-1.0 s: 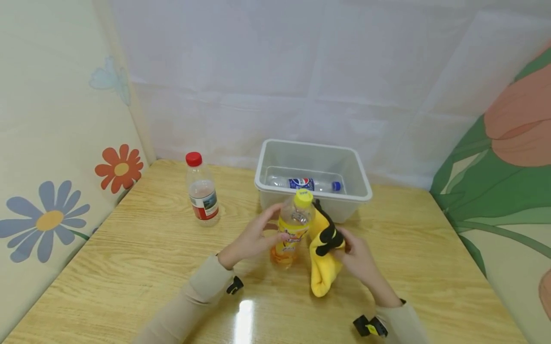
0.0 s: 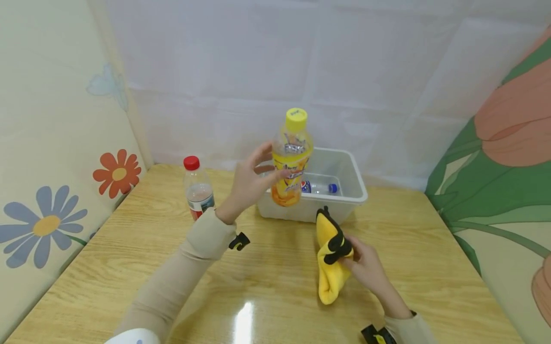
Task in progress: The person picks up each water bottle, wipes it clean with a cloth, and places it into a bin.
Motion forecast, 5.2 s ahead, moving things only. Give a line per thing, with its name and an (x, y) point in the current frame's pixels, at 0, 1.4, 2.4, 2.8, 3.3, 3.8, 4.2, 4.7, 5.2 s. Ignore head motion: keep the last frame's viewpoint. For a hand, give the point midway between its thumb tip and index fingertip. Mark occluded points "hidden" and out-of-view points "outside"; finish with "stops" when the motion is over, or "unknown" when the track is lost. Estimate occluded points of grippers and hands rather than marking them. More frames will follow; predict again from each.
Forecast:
yellow-capped orange drink bottle: (291, 161) (306, 188) hidden hidden hidden hidden hidden hidden hidden
clear water bottle with red cap: (199, 193) (199, 193) (199, 193) (199, 193) (199, 193) (202, 191) (206, 191) (217, 190) (229, 189)
left hand: (290, 157) (294, 170) (242, 191) (218, 196) (192, 189) (197, 185) (200, 186) (213, 188) (228, 186)

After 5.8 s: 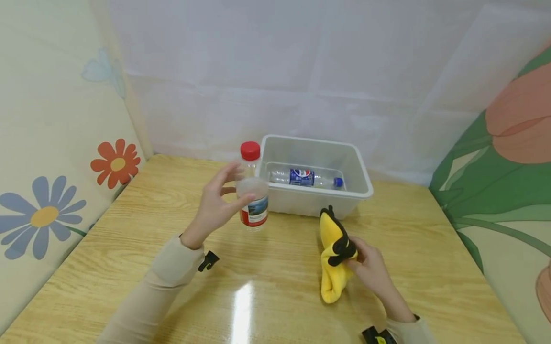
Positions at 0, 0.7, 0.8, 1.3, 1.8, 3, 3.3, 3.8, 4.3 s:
clear water bottle with red cap: (252, 189) (273, 198) (278, 203) (289, 220) (290, 223) stops
yellow cloth with black trim: (336, 255) (335, 252) (335, 252) (335, 239) (334, 228) (316, 228) (315, 229) (309, 239) (307, 249)
left hand: (251, 179) (273, 191) (278, 195) (292, 212) (292, 214) stops
right hand: (348, 252) (349, 250) (349, 249) (351, 241) (352, 235) (332, 231) (330, 233) (325, 239) (318, 246)

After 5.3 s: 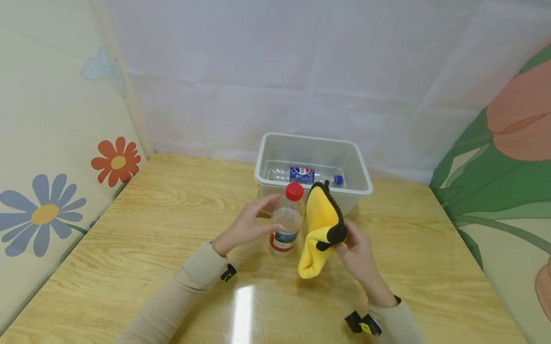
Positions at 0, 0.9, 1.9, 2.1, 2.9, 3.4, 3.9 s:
yellow cloth with black trim: (321, 229) (320, 216) (316, 223) (315, 225) (311, 233) (308, 238) (306, 242)
right hand: (338, 235) (336, 221) (332, 225) (330, 227) (324, 232) (320, 235) (317, 237)

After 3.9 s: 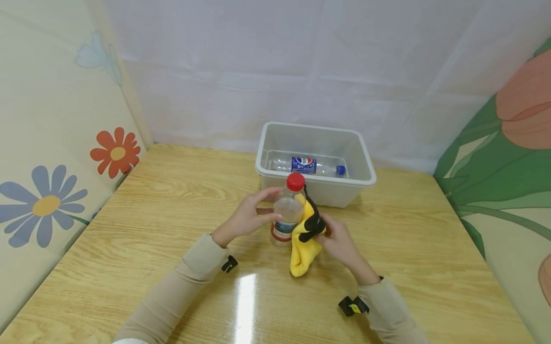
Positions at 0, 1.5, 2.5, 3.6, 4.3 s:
yellow cloth with black trim: (307, 234) (321, 216) (319, 210) (313, 226) (310, 242)
right hand: (317, 229) (339, 222) (336, 214) (326, 222) (319, 231)

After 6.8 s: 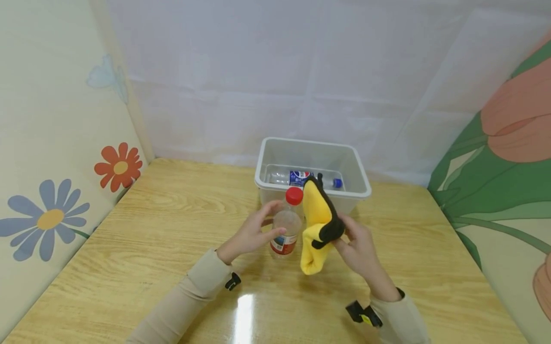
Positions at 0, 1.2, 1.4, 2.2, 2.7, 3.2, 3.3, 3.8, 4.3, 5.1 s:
yellow cloth with black trim: (319, 225) (314, 230) (313, 234) (308, 250) (310, 251) (316, 241) (318, 238) (322, 229) (322, 220) (316, 218)
right hand: (336, 228) (327, 229) (325, 231) (318, 241) (318, 240) (329, 235) (331, 234) (337, 229) (340, 224) (329, 222)

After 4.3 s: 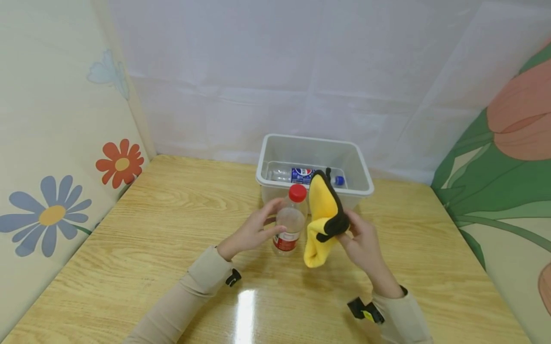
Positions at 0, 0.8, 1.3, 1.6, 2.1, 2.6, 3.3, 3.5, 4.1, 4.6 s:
yellow cloth with black trim: (324, 219) (317, 216) (316, 219) (314, 222) (311, 231) (307, 237) (307, 242) (308, 241) (316, 231) (319, 225)
right hand: (341, 223) (330, 221) (329, 221) (328, 224) (325, 230) (318, 233) (317, 238) (319, 237) (329, 233) (334, 230)

